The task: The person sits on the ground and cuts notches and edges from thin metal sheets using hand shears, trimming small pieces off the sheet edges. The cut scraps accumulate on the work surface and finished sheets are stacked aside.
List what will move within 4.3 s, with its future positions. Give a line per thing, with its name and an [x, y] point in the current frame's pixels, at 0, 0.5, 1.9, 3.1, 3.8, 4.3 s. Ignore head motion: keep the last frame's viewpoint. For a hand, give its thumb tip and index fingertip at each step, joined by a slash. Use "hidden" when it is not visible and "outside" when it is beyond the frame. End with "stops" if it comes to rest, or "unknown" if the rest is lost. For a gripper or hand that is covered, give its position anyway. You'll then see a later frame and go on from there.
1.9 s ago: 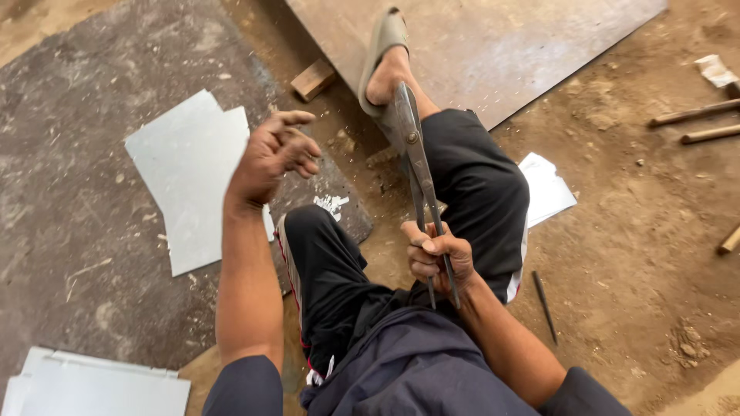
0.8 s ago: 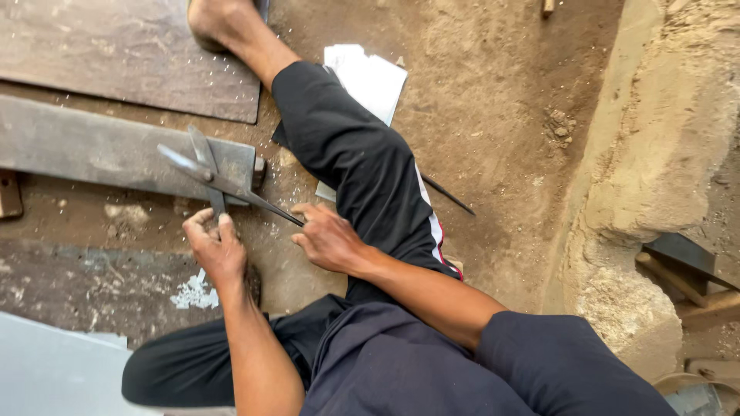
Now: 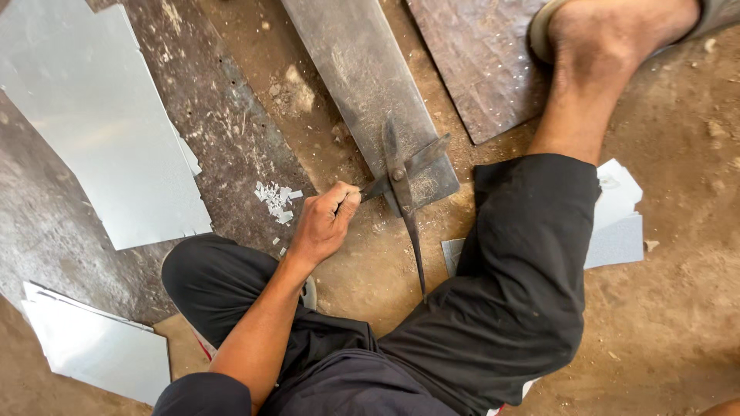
large metal hand shears: [404, 194] [416, 183] [428, 183] [425, 183] [426, 179] [425, 186]
wooden-handled hammer: hidden hidden [493, 216] [469, 220] [461, 207] [436, 221]
left hand: [356, 196]/[355, 193] [370, 182]/[372, 192] [383, 176]/[379, 179] stops

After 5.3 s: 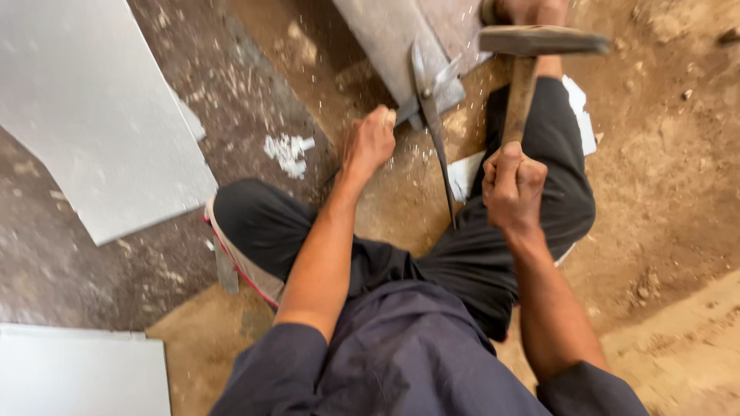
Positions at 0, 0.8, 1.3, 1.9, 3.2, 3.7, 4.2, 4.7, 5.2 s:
large metal hand shears: [429, 107] [396, 73] [403, 90] [422, 105] [302, 81] [64, 224] [424, 214] [407, 120] [370, 128]
wooden-handled hammer: [520, 92] [425, 249] [425, 249] [425, 249] [407, 197] [679, 218] [628, 238] stops
left hand: [391, 113]/[385, 120] [357, 91]/[362, 112] [388, 115]/[396, 135] [432, 152]/[432, 140] [348, 119]/[330, 104] [56, 200]/[44, 202] [440, 187]/[420, 156] [210, 184]/[223, 165] [221, 269]/[263, 246]
right hand: [496, 140]/[485, 174] [451, 185]/[463, 167] [402, 164]/[396, 180] [392, 187]/[394, 212] [397, 224]/[409, 223] [638, 227]/[641, 234] [552, 278]/[569, 237] [403, 197]/[410, 216] [389, 191]/[400, 207]

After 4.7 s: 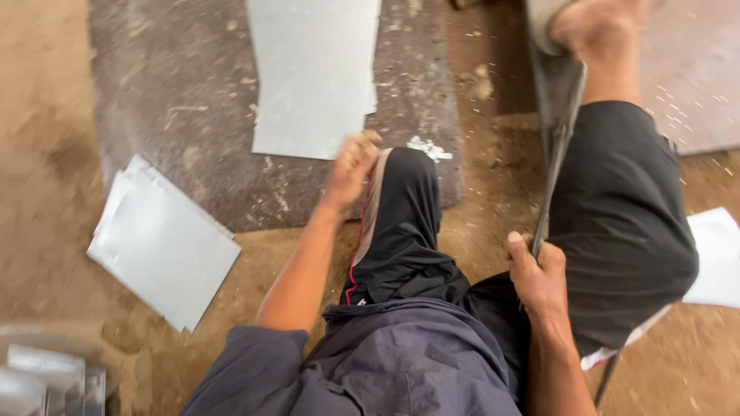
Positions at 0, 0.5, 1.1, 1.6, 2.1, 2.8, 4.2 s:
large metal hand shears: [555, 173] [513, 171] [482, 180] [488, 172] [456, 228] [424, 224] [423, 196]
thin notched metal sheet: [314, 69] [314, 69] [314, 69] [314, 69] [314, 81] [343, 115] [344, 120]
left hand: [376, 142]/[387, 138] [343, 207]/[376, 212] [315, 199]/[322, 198] [310, 170]/[306, 180] [324, 150]/[331, 153] [367, 155]/[372, 153] [371, 151]/[380, 150]
right hand: [515, 238]/[511, 259] [498, 232]/[499, 253] [474, 234]/[478, 255] [441, 216]/[441, 238] [422, 209]/[424, 223] [415, 257]/[412, 260] [414, 221]/[403, 236]

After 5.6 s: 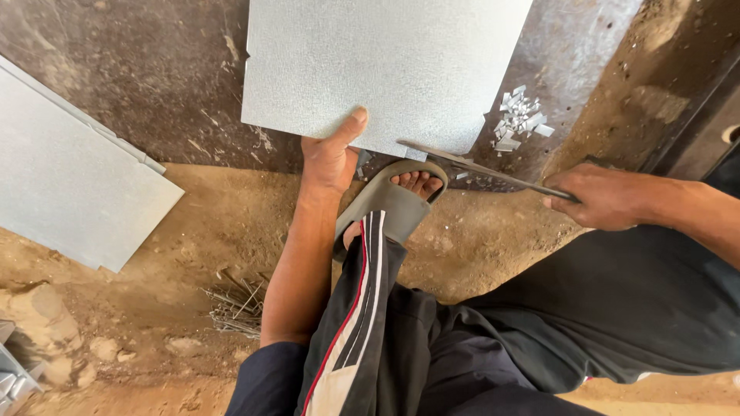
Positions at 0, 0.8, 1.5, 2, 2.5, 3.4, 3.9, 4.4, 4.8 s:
large metal hand shears: [491, 173] [471, 166] [450, 176] [467, 120] [476, 190] [477, 155] [509, 158] [503, 150] [515, 166]
thin notched metal sheet: [382, 52] [360, 48] [386, 12] outside outside outside stops
left hand: [360, 119]/[345, 94] [339, 105]/[325, 75] [370, 66]/[342, 33] [394, 21]/outside [402, 24]/[377, 1] [369, 70]/[379, 75] [456, 34]/[440, 3] [457, 31]/outside [460, 28]/outside
right hand: [544, 202]/[549, 195] [506, 190]/[509, 183] [462, 235]/[459, 230] [450, 123]/[478, 107] [434, 88]/[439, 83] [466, 197]/[493, 197] [488, 208]/[494, 212] [477, 179]/[486, 201] [487, 173]/[491, 192]

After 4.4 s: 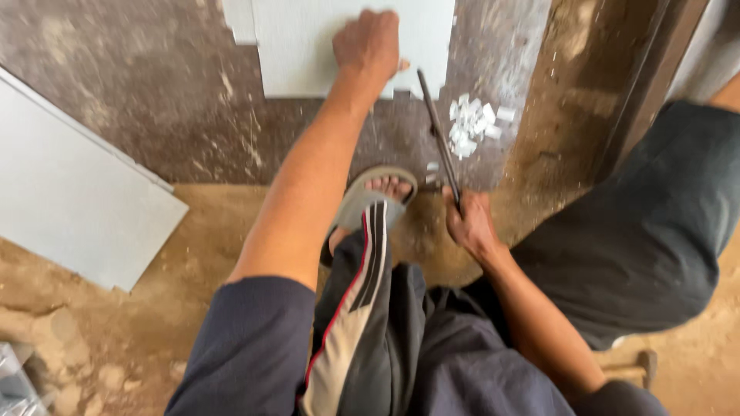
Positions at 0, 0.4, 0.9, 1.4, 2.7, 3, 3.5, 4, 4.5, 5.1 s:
large metal hand shears: [439, 141] [449, 150] [507, 83] stops
thin notched metal sheet: [353, 32] [353, 32] [353, 32] [355, 8] [322, 24] [324, 39] [329, 48] [334, 55] [333, 46] [326, 38]
left hand: [407, 63]/[389, 30] [409, 60]/[390, 23] [328, 78]/[321, 76] [353, 106]/[337, 71] [263, 128]/[258, 119] [270, 134]/[248, 118] [291, 146]/[249, 111] [294, 141]/[246, 103] [303, 156]/[261, 127] [310, 174]/[308, 156]
right hand: [441, 181]/[455, 202] [450, 176]/[459, 195] [462, 109]/[485, 84] [439, 56]/[444, 57] [412, 88]/[420, 81] [412, 101]/[434, 58] [411, 116]/[429, 57] [411, 110]/[429, 55] [414, 112]/[431, 58] [410, 106]/[427, 65]

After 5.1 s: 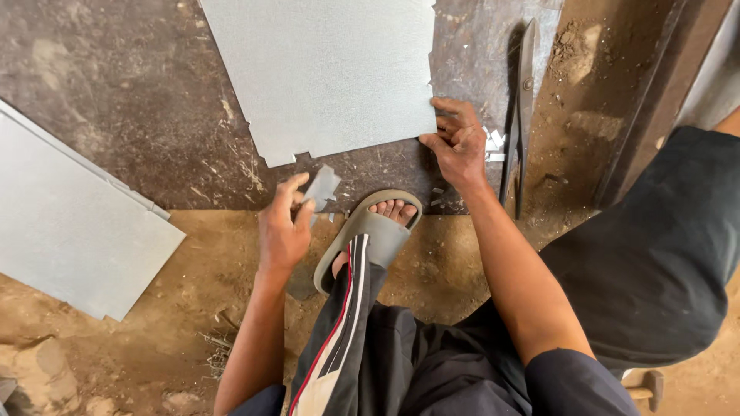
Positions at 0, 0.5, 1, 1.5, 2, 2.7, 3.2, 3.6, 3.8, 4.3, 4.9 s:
large metal hand shears: [519, 118] [519, 118] [519, 118] [519, 118] [519, 118] [519, 118] [519, 118] [519, 118] [516, 104] [516, 116] [532, 155]
thin notched metal sheet: [330, 64] [325, 60] [326, 66] [325, 72] [323, 70] [327, 74] [328, 73] [325, 67] [321, 71] outside outside
small notched metal template: [319, 191] [401, 114] [415, 122] [416, 123] [416, 123] [397, 126] [397, 128] [389, 132] [390, 134] [389, 128] [388, 125]
left hand: [312, 198]/[310, 180] [400, 136]/[400, 115] [406, 145]/[412, 128] [406, 145]/[413, 127] [408, 145]/[413, 129] [383, 147]/[384, 137] [411, 172]/[399, 150] [396, 133]/[400, 123] [402, 135]/[404, 127] [402, 123]/[404, 116] [399, 120]/[401, 108]
right hand: [415, 129]/[432, 89] [416, 129]/[432, 88] [417, 133]/[431, 88] [418, 130]/[432, 87] [419, 130]/[431, 87] [418, 116]/[439, 87] [424, 124]/[442, 93] [430, 132]/[447, 100] [473, 155]/[511, 130] [508, 168]/[521, 167] [490, 187]/[480, 214]

